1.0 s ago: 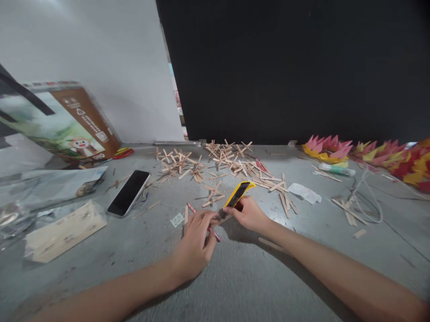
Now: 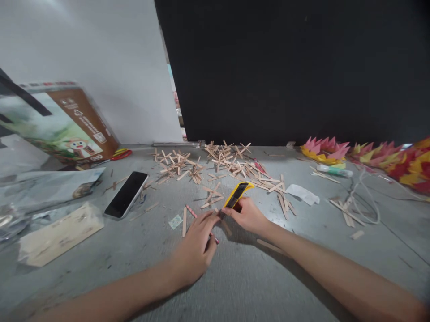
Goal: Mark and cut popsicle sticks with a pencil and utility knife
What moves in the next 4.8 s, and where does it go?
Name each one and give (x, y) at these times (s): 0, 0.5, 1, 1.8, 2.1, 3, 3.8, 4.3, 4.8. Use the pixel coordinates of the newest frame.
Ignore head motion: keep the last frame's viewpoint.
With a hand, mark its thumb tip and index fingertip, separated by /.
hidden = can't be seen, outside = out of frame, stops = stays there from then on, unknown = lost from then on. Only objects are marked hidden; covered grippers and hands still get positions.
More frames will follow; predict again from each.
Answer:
left hand: (211, 236)/(223, 218) (211, 237)/(219, 233) (210, 235)/(218, 236) (210, 236)/(219, 234) (211, 235)/(219, 236) (215, 239)/(222, 246) (212, 235)/(220, 238) (213, 236)/(222, 233) (213, 237)/(227, 230)

